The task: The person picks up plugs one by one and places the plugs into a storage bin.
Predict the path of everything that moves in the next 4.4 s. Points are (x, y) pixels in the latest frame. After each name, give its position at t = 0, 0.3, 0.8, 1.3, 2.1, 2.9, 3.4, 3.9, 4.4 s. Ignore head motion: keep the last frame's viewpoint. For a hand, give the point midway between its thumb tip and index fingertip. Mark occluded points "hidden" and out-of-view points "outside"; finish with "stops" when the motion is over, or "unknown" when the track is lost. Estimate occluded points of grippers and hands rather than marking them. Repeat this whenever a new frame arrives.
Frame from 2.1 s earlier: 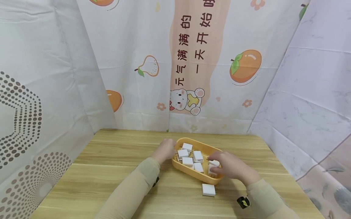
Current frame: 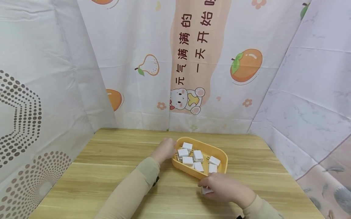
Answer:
white plug: (207, 190) (205, 191) (194, 193) (192, 191) (192, 192) (191, 192) (191, 192) (191, 191) (192, 186)
right hand: (208, 196) (205, 197) (192, 199) (194, 194) (196, 189) (197, 197) (196, 197) (197, 196) (196, 191)

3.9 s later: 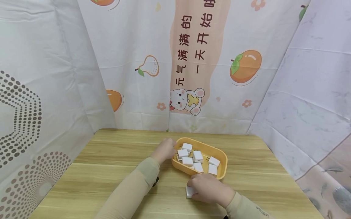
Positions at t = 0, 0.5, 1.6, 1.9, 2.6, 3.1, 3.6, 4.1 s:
white plug: (191, 192) (191, 187) (203, 162) (207, 160) (209, 160) (207, 163) (206, 165) (205, 167)
right hand: (196, 197) (195, 191) (207, 167) (211, 165) (214, 165) (211, 167) (209, 169) (209, 170)

